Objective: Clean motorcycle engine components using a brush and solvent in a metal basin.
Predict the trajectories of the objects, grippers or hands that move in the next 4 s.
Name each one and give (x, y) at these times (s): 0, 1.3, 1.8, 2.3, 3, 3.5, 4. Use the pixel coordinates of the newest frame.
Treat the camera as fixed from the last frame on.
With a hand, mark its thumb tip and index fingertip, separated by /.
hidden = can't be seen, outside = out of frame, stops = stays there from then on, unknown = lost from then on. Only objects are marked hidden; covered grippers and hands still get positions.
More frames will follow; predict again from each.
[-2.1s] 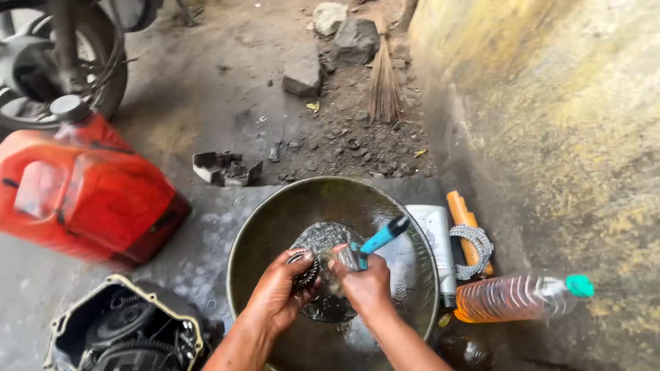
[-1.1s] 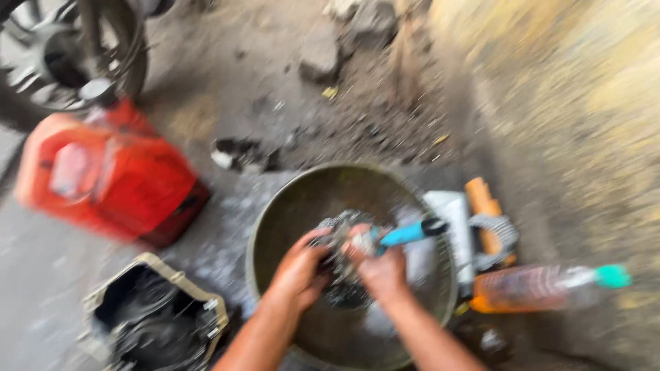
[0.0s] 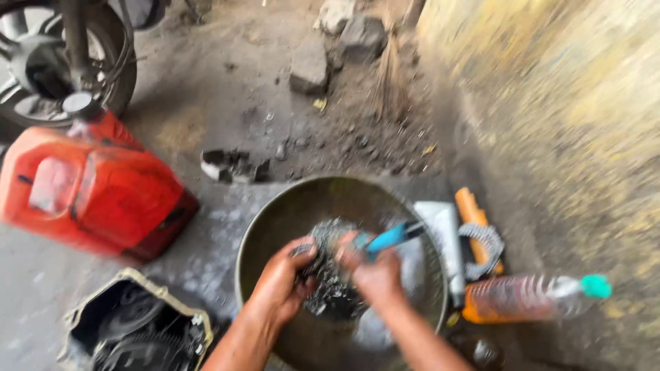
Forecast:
blue-handled paintbrush: (371, 244) (352, 257) (336, 261) (358, 248) (334, 250) (355, 247) (362, 266)
round steel ball bearing: (307, 263) (309, 275) (315, 277) (321, 280) (321, 278) (321, 277) (304, 274)
left hand: (312, 250)/(317, 240) (303, 235)/(328, 237) (308, 252)/(333, 241) (316, 255)/(338, 248) (320, 255)/(337, 259) (321, 253)/(337, 250) (296, 250)/(312, 245)
right hand: (351, 249)/(358, 240) (317, 270)/(324, 257) (308, 277)/(313, 260) (328, 261)/(342, 253) (319, 265)/(325, 261) (333, 258)/(339, 257) (356, 276)/(364, 270)

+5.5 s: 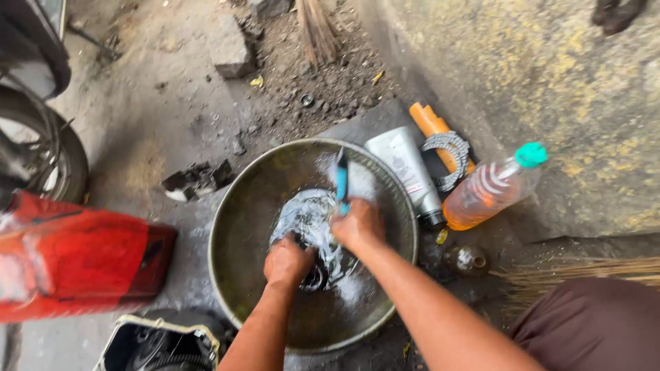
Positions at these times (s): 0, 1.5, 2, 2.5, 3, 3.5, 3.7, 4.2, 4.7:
blue-handled paintbrush: (341, 196) (335, 213) (321, 229) (329, 213) (312, 178) (339, 148) (343, 153) (368, 179) (328, 234)
small dark metal gear: hidden (308, 257) (296, 268) (283, 262) (247, 297) (257, 353) (271, 361) (268, 296) (267, 258)
left hand: (315, 249)/(291, 234) (284, 240)/(311, 242) (273, 236)/(295, 241) (278, 247)/(282, 252) (241, 281)/(239, 278) (258, 335)/(243, 308) (268, 333)/(270, 326) (304, 264)/(305, 267) (255, 243)/(265, 245)
right hand: (336, 216)/(342, 206) (299, 243)/(307, 226) (281, 262)/(287, 246) (315, 231)/(327, 228) (273, 212)/(288, 203) (273, 183)/(287, 179) (280, 190)/(287, 190) (346, 210)/(337, 205) (330, 242)/(323, 231)

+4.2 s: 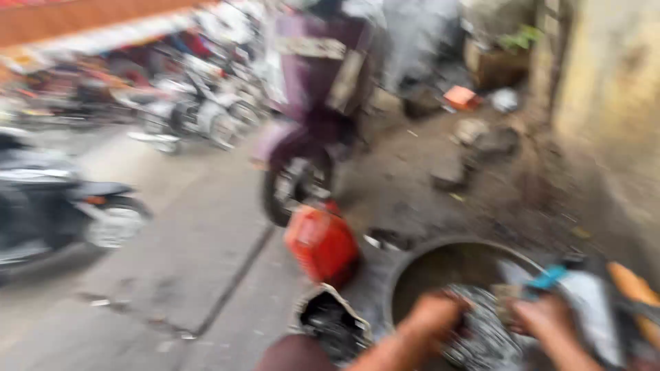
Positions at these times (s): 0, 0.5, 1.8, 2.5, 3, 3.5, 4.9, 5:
blue-handled paintbrush: (536, 285) (479, 312) (489, 289) (487, 294) (505, 291) (490, 296) (459, 302) (476, 301)
small dark metal gear: (435, 306) (432, 293) (455, 310) (454, 320) (472, 314) (453, 320) (446, 303) (450, 303)
left hand: (466, 303)/(465, 307) (429, 279)/(434, 285) (450, 294)/(459, 301) (450, 300)/(457, 302) (465, 294)/(471, 295) (457, 297)/(470, 301) (447, 286)/(456, 289) (451, 279)/(460, 286)
right hand: (507, 299)/(499, 293) (479, 319)/(475, 308) (464, 297)/(468, 295) (460, 300)/(465, 293) (473, 301)/(479, 303) (468, 290)/(469, 293) (444, 299)/(447, 289) (449, 300)/(454, 291)

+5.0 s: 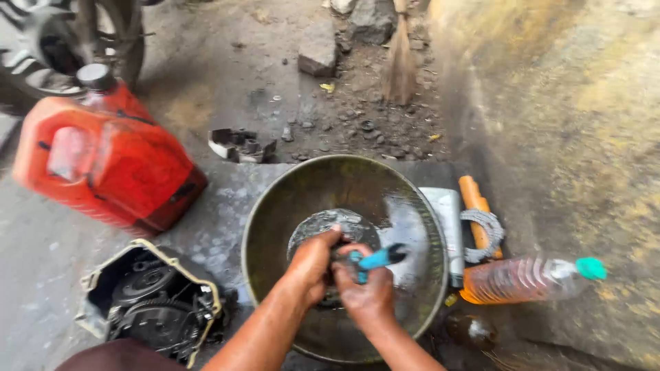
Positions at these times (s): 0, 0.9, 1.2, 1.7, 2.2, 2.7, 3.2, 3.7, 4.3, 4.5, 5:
blue-handled paintbrush: (369, 262) (415, 247) (388, 249) (383, 249) (381, 245) (374, 251) (340, 293) (344, 283) (356, 237) (335, 264) (342, 302)
small dark metal gear: (335, 260) (354, 257) (346, 259) (339, 254) (338, 256) (341, 261) hidden hidden (334, 250) stops
left hand: (337, 228)/(348, 235) (361, 232)/(374, 228) (357, 236)/(365, 235) (348, 232)/(355, 237) (346, 233)/(350, 231) (342, 243)/(352, 249) (344, 252)/(352, 254) (349, 249)/(353, 251) (329, 229)/(340, 233) (329, 234)/(340, 236) (348, 238)/(361, 242)
right hand: (337, 264)/(343, 251) (362, 255)/(369, 241) (352, 264)/(354, 253) (350, 264)/(350, 255) (351, 259)/(367, 262) (347, 264)/(350, 257) (343, 268)/(347, 257) (341, 283)/(340, 261) (333, 251)/(339, 240) (322, 262)/(322, 248) (341, 275)/(343, 250)

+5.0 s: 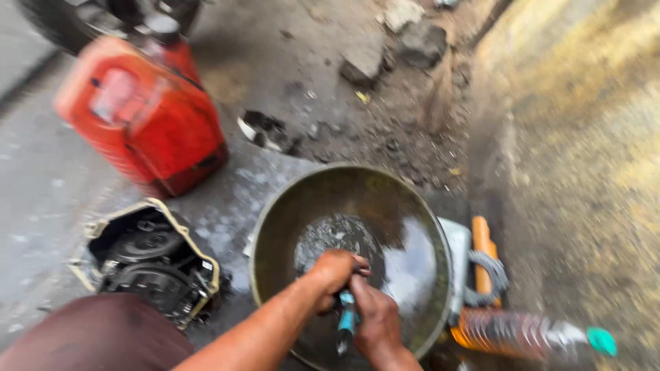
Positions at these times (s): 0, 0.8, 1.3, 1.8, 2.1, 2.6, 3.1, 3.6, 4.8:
blue-handled paintbrush: (346, 314) (414, 272) (416, 273) (379, 278) (405, 261) (424, 266) (422, 257) (407, 266) (384, 241)
small dark metal gear: (351, 257) (359, 254) (362, 251) (316, 237) (349, 250) (341, 264) (356, 279) (352, 282) (325, 270)
left hand: (366, 253)/(377, 260) (369, 236)/(380, 238) (363, 235)/(372, 225) (332, 243)/(326, 234) (343, 252)/(352, 238) (347, 246)/(350, 239) (364, 252)/(371, 258) (349, 251)/(352, 262) (334, 252)/(340, 263)
right hand: (351, 288)/(359, 263) (366, 279)/(368, 267) (364, 263)/(367, 253) (364, 281)/(371, 273) (360, 262)/(364, 257) (382, 262)/(382, 261) (379, 258)/(388, 254) (364, 266)/(363, 266) (347, 262)/(358, 251)

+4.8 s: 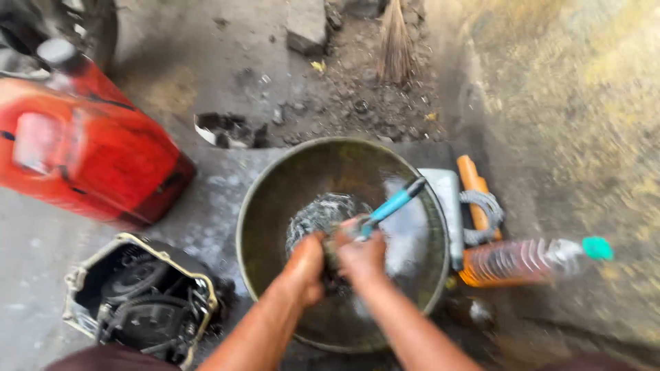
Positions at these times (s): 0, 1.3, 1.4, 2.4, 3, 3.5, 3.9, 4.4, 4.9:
blue-handled paintbrush: (378, 214) (375, 230) (392, 220) (366, 225) (389, 232) (401, 221) (387, 256) (391, 237) (397, 247)
small dark metal gear: (330, 259) (344, 265) (345, 266) hidden (330, 257) (349, 267) (326, 257) (340, 269) (323, 253)
left hand: (334, 239)/(343, 247) (343, 246)/(364, 239) (340, 247)/(360, 242) (348, 252)/(364, 252) (324, 233)/(335, 233) (311, 241)/(331, 240) (323, 236)/(333, 241) (333, 246)/(347, 252) (321, 240)/(326, 239)
right hand: (348, 245)/(356, 232) (351, 249)/(358, 242) (361, 238)/(371, 229) (357, 247)/(358, 249) (355, 247)/(362, 245) (346, 229)/(345, 229) (377, 240)/(387, 244) (344, 249)/(349, 243) (371, 262)/(377, 252)

